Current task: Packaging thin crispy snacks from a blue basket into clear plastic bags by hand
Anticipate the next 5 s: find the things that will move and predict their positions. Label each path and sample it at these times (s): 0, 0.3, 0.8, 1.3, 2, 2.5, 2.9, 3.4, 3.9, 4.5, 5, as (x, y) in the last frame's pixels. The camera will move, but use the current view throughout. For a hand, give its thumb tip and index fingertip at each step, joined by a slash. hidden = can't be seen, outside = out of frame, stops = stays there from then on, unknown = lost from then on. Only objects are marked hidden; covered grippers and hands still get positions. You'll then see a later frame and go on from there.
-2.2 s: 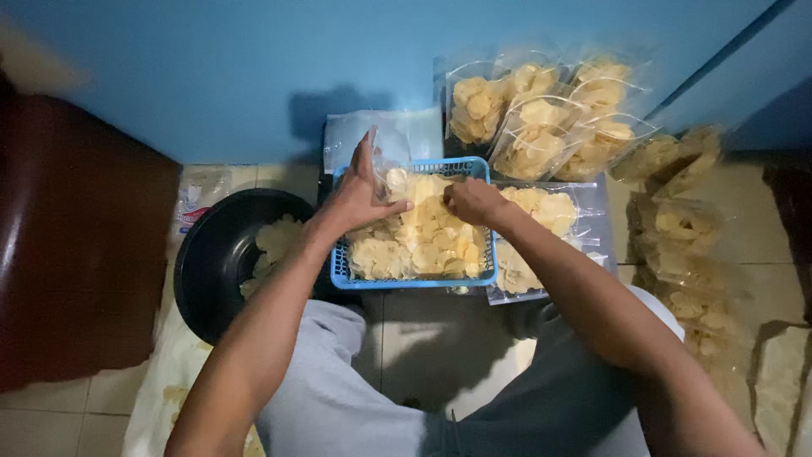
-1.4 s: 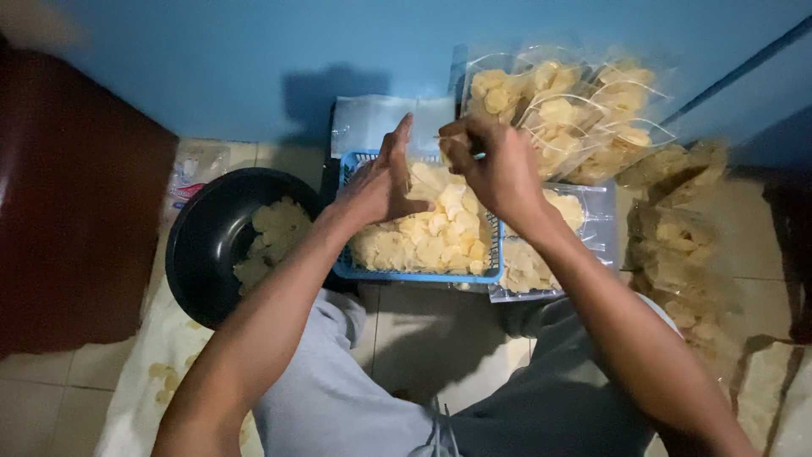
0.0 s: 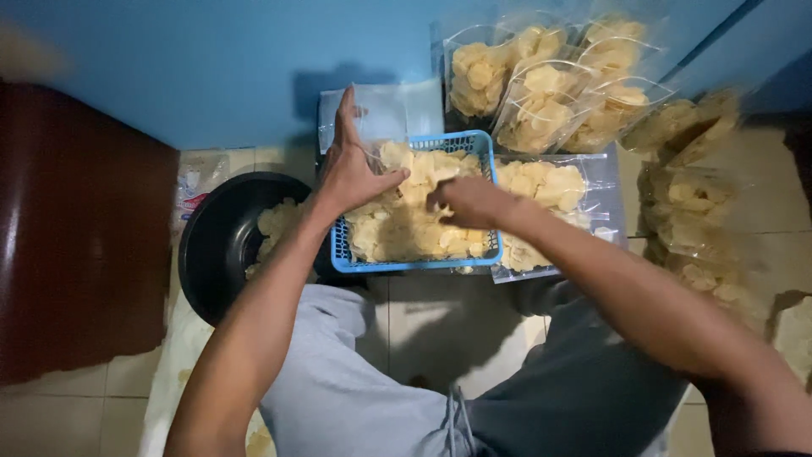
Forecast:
round yellow chip: hidden hidden hidden hidden hidden hidden hidden hidden (437, 174) (430, 124) (404, 170)
left hand: (407, 168)/(348, 86) (410, 174)/(352, 86) (411, 177)/(354, 88) (412, 177)/(356, 86) (410, 180)/(354, 89) (411, 180)/(359, 90) (411, 181)/(358, 91) (409, 182)/(357, 93) (408, 182)/(357, 90) (427, 193)/(392, 96) (419, 191)/(386, 95)
right hand: (440, 222)/(428, 212) (428, 220)/(422, 217) (467, 176)/(448, 178) (442, 210)/(422, 198) (443, 207)/(438, 197) (443, 219)/(423, 204) (440, 219)/(415, 207) (447, 218)/(419, 203) (440, 197)/(444, 190) (428, 117)/(444, 102) (447, 116)/(450, 121)

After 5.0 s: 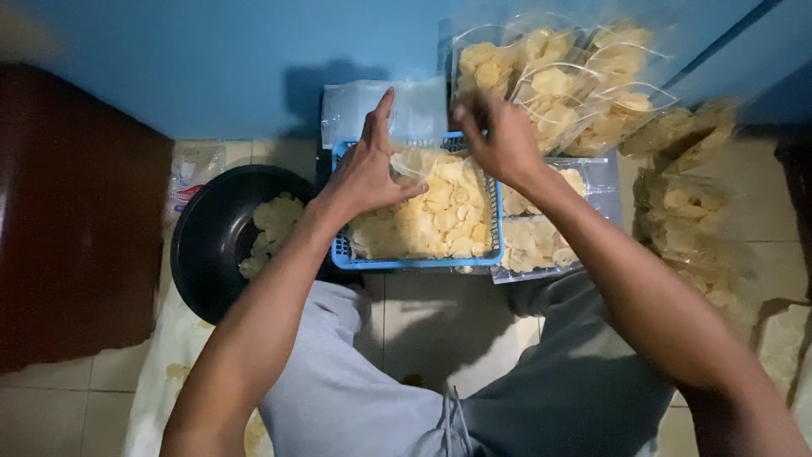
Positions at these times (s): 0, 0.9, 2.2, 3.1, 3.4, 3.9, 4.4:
round yellow chip: hidden hidden hidden hidden hidden (445, 158) (437, 139)
left hand: (424, 185)/(395, 87) (422, 183)/(394, 84) (417, 184)/(389, 86) (414, 182)/(385, 87) (412, 179)/(385, 85) (413, 180)/(376, 81) (410, 181)/(375, 84)
right hand: (456, 111)/(458, 116) (467, 168)/(474, 170) (453, 186)/(461, 178) (424, 197)/(428, 188) (424, 196)/(429, 181) (448, 170)/(447, 163) (443, 147)/(445, 137)

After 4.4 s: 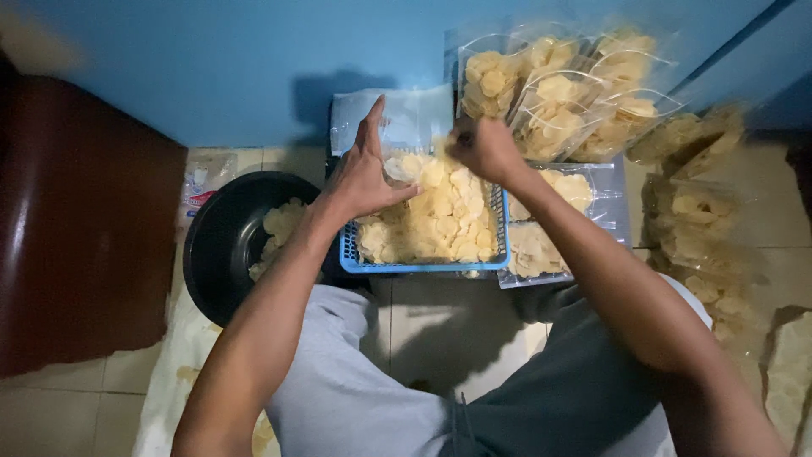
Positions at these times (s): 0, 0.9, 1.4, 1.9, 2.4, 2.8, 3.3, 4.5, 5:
round yellow chip: (444, 146) (406, 163) hidden hidden hidden hidden hidden hidden hidden
right hand: (450, 154)/(452, 144) (454, 99)/(455, 114) (451, 205)/(451, 190) (458, 196)/(452, 189) (468, 177)/(470, 179) (465, 216)/(470, 201) (474, 175)/(490, 174) (469, 212)/(463, 198) (460, 145)/(462, 120)

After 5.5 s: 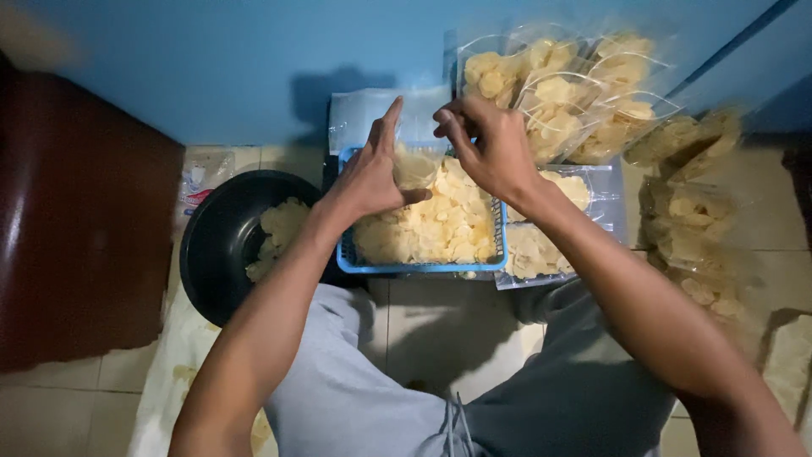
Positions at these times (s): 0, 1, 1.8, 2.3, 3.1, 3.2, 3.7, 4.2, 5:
right hand: (440, 115)/(433, 120) (460, 198)/(468, 191) (472, 204)/(479, 203) (475, 217)/(472, 206) (466, 151)/(466, 145) (466, 145)/(465, 136) (452, 190)/(446, 178) (459, 192)/(459, 180) (466, 184)/(471, 180)

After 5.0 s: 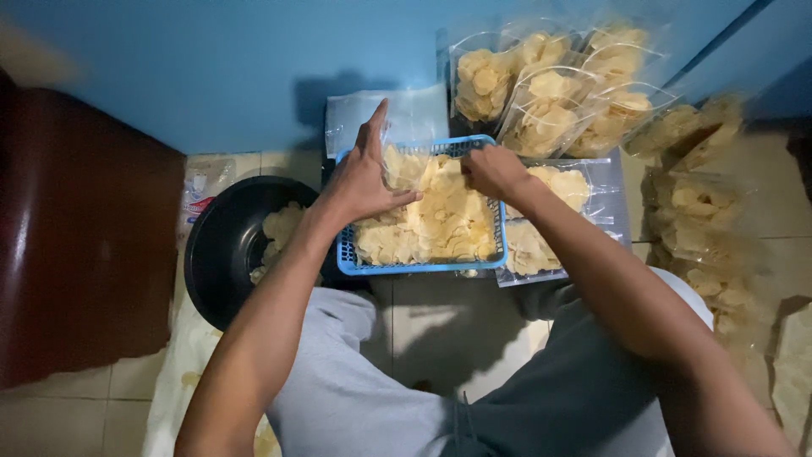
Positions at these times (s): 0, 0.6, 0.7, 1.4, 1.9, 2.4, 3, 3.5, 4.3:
clear plastic bag of chips: (392, 212) (394, 212) (393, 214) (406, 203) (397, 195) (387, 194) (399, 202) (399, 201) (376, 195)
left hand: (418, 196)/(388, 100) (418, 195)/(388, 99) (417, 195)/(386, 103) (439, 193)/(392, 89) (417, 176)/(372, 77) (410, 182)/(379, 62) (383, 130)/(369, 117) (410, 138)/(369, 115) (365, 147)/(354, 144)
right hand: (465, 182)/(470, 178) (453, 194)/(449, 180) (452, 197)/(451, 186) (427, 138)/(423, 122) (479, 142)/(479, 139) (451, 182)/(448, 176) (447, 174)/(454, 166) (436, 164)/(441, 152) (470, 208)/(467, 198)

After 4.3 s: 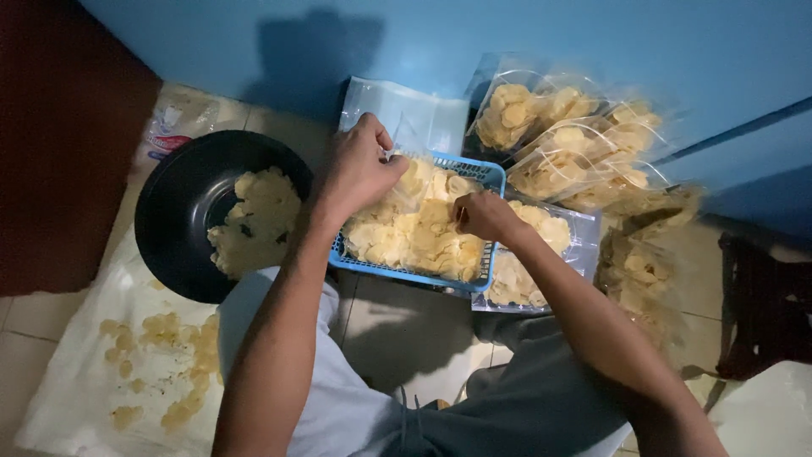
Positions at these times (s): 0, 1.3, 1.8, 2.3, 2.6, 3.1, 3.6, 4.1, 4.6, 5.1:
round yellow chip: hidden (479, 176) (455, 156) (437, 161) hidden hidden hidden hidden hidden hidden
left hand: (394, 156)/(384, 149) (407, 159)/(401, 158) (423, 164)/(415, 164) (426, 163)/(418, 164) (417, 161)/(409, 163) (397, 142)/(394, 140) (401, 145)/(399, 139) stops
right hand: (458, 231)/(457, 220) (481, 178)/(480, 165) (452, 146)/(469, 132) (437, 157)/(457, 155) (467, 140)/(461, 153) (489, 193)/(493, 189) (441, 213)/(453, 211) (461, 196)/(458, 186) (475, 229)/(471, 218) (480, 205)/(479, 192)

